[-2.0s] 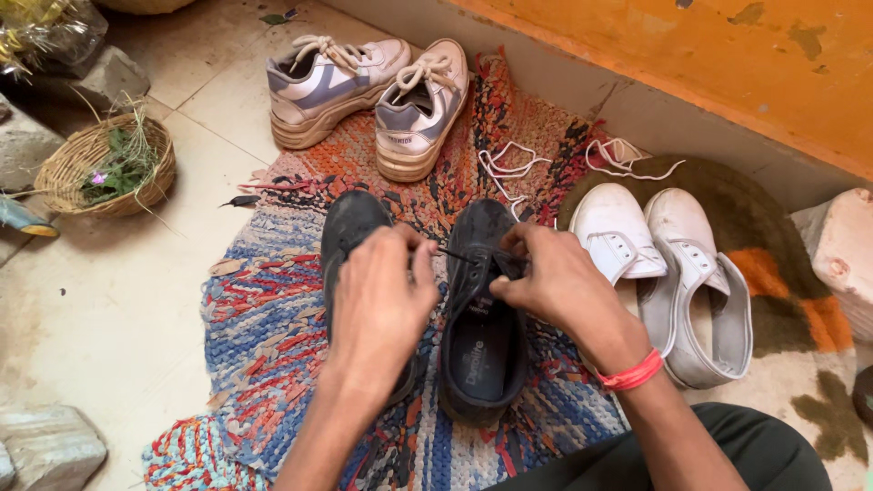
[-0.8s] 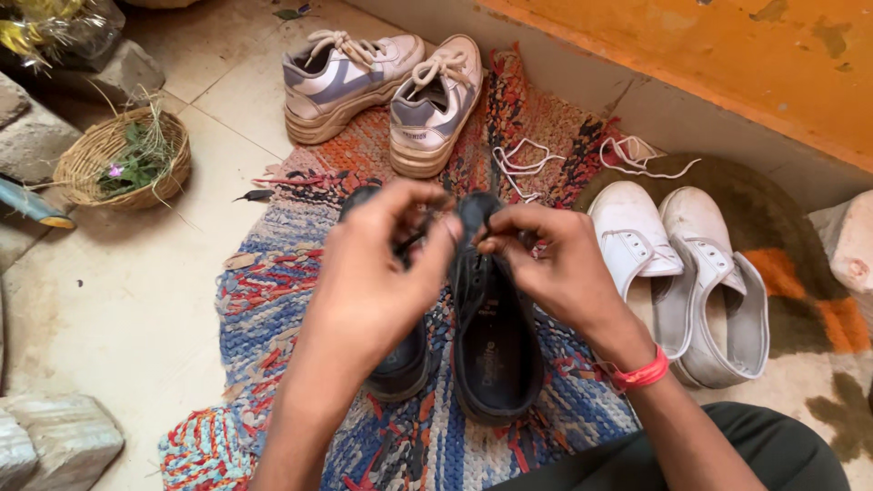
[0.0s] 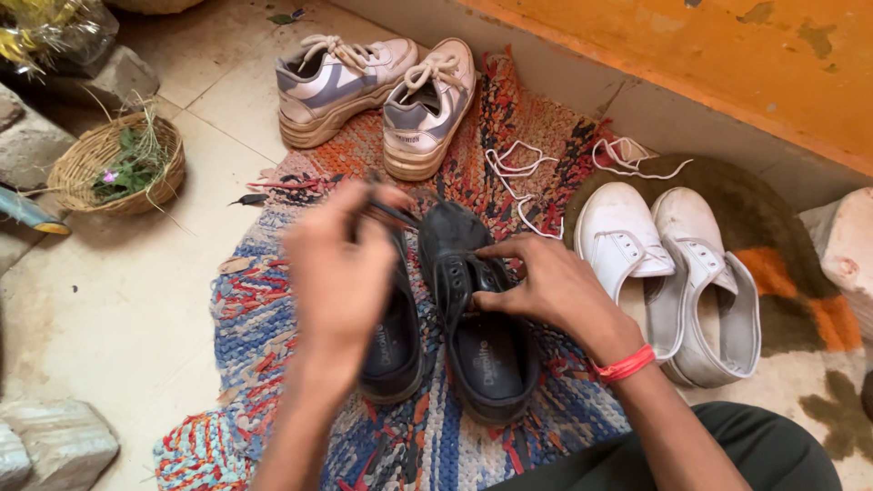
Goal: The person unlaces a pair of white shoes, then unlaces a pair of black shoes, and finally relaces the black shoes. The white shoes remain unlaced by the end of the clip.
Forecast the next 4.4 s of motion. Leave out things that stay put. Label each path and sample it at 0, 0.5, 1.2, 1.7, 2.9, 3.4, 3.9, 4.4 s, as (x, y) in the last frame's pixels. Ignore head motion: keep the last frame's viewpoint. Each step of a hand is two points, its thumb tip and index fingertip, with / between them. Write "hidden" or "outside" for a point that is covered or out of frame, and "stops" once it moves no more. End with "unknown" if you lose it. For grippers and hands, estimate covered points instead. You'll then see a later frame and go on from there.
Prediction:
black shoe: (479, 314) (540, 289) stops
black shoe: (387, 314) (387, 314) (387, 314) (379, 295) (458, 317) stops
black shoelace: (386, 211) (512, 248) (651, 46) (535, 161) stops
black shoelace: (368, 252) (368, 252) (368, 252) (368, 252) (451, 283) (440, 282) stops
left hand: (366, 215)/(395, 196) (500, 232)/(505, 228) (405, 251)/(387, 241) (380, 296)/(333, 243) (457, 293)/(441, 272) (445, 290)/(438, 279) (438, 292)/(440, 285) (438, 297)/(445, 287)
right hand: (482, 305)/(486, 255) (467, 279)/(461, 259) (667, 57)/(654, 52) (535, 215)/(522, 176) (505, 266)/(504, 232) (468, 310)/(479, 287) (482, 289)/(485, 277) (485, 287)/(483, 277)

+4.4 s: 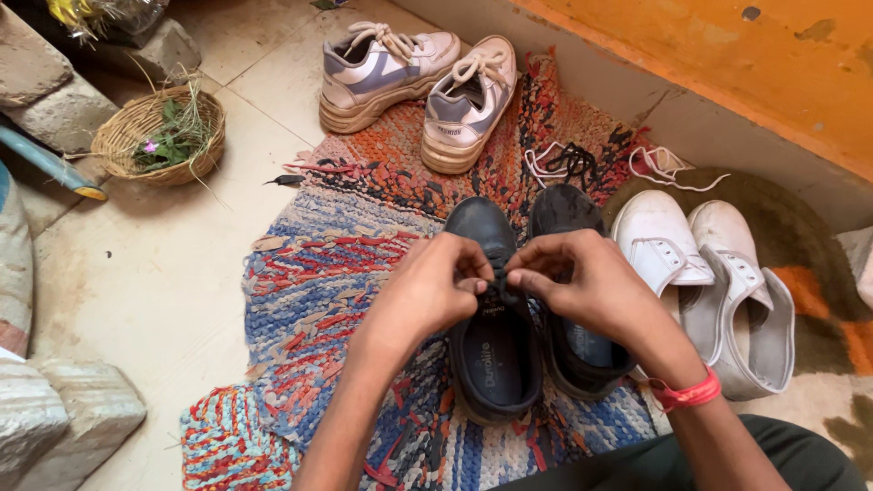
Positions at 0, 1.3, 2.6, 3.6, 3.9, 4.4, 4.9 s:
black shoe: (491, 311) (498, 312) (500, 312) (522, 310) stops
black shoelace: (498, 277) (497, 283) (511, 283) (521, 277) (522, 278) (522, 280) (523, 286)
left hand: (470, 289)/(478, 280) (478, 275)/(480, 271) (496, 288)/(486, 276) (499, 287)/(490, 271) (499, 287)/(493, 274) (500, 284)/(500, 266) (508, 293)/(499, 259)

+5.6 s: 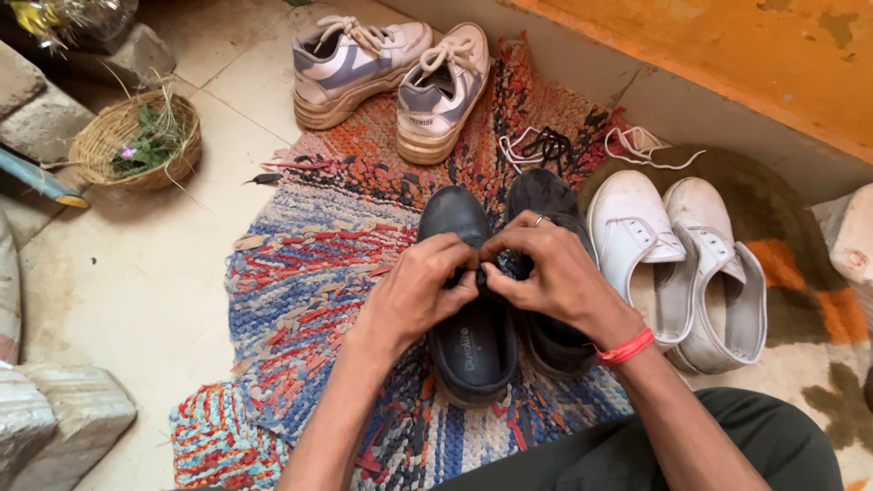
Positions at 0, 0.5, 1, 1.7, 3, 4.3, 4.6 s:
black shoelace: (480, 273) (482, 270) (483, 272) (480, 270) (480, 277) (484, 262) (487, 254)
left hand: (473, 279)/(470, 265) (476, 276)/(468, 262) (476, 293)/(472, 271) (475, 277)/(465, 261) (476, 287)/(464, 264) (474, 264)/(458, 253) (474, 258)/(467, 250)

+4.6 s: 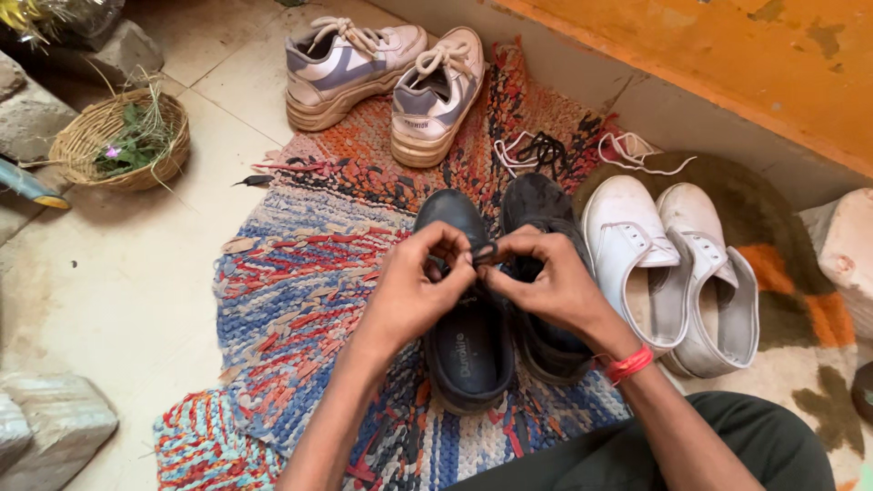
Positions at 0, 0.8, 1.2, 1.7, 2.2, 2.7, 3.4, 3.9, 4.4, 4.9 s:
black shoe: (462, 301) (459, 302) (459, 303) (456, 302) (455, 304) (457, 304) (455, 300) (436, 302) stops
black shoelace: (482, 259) (471, 269) (463, 266) (414, 245) (465, 269) (471, 267) (453, 262) (437, 257) (427, 263) (421, 263)
left hand: (469, 263)/(461, 255) (456, 262)/(461, 253) (438, 247)/(451, 242) (314, 182)/(325, 177) (462, 288)/(445, 249) (460, 274)/(447, 271) (451, 262)/(454, 245) (420, 243)/(426, 237) (344, 188)/(355, 174) (339, 215)/(307, 192)
right hand: (491, 276)/(486, 256) (479, 290)/(494, 265) (485, 281)/(487, 271) (495, 288)/(495, 280) (498, 259)/(497, 260) (505, 240)/(507, 236) (462, 280)/(465, 271) (469, 255)/(464, 246) (509, 219)/(500, 202) (546, 196)/(554, 174)

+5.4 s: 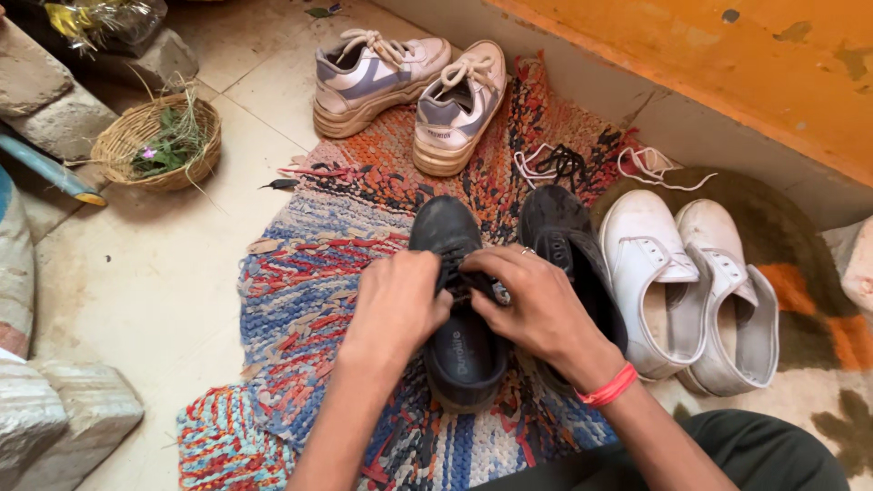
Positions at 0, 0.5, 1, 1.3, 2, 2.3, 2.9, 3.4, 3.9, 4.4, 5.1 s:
black shoelace: (454, 271) (454, 271) (450, 253) (456, 256) (458, 255) (442, 244) (441, 250) (453, 257) (374, 237) (386, 254) (449, 262)
left hand: (445, 296)/(424, 284) (429, 270)/(422, 251) (447, 262)/(434, 244) (452, 265)/(446, 256) (450, 254)/(450, 237) (432, 223)/(421, 223) (420, 243)/(422, 223) (435, 270)/(441, 260) (309, 195)/(321, 192) (448, 296)/(420, 255) (453, 291)/(434, 261)
right hand: (475, 301)/(467, 266) (491, 261)/(488, 242) (467, 292)/(479, 249) (470, 290)/(474, 243) (467, 292)/(472, 247) (468, 295)/(478, 260) (471, 296)/(473, 270) (473, 294)/(476, 269) (481, 290)/(484, 267) (480, 291)/(493, 285) (466, 272)/(465, 251)

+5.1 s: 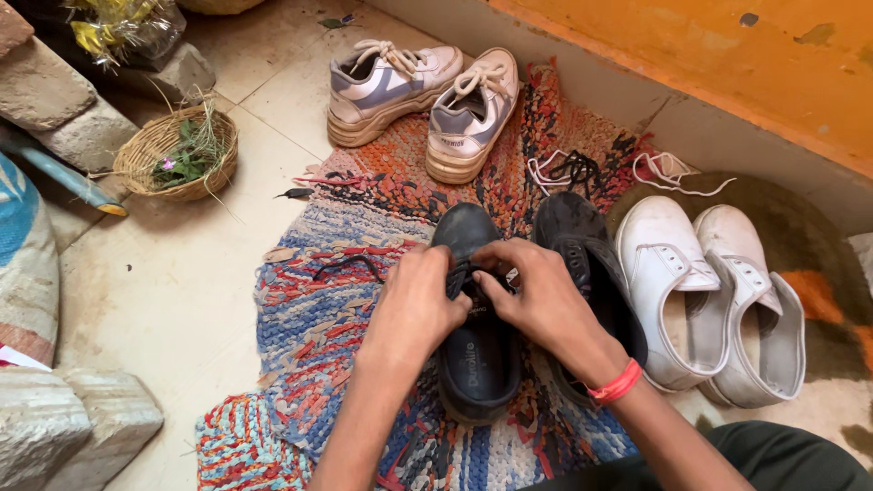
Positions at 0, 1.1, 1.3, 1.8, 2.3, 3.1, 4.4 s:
black shoelace: (461, 271) (496, 277) (497, 278) (500, 268) (503, 272) (507, 243) (468, 256)
left hand: (466, 301)/(446, 271) (477, 303)/(456, 279) (480, 307)/(455, 283) (485, 306)/(444, 282) (478, 302)/(436, 287) (473, 294)/(433, 282) (453, 270)/(432, 272)
right hand: (478, 282)/(477, 260) (499, 245)/(517, 228) (498, 242)/(514, 229) (504, 232)/(536, 269) (511, 238)/(536, 280) (548, 211)/(535, 216) (494, 284)/(490, 251)

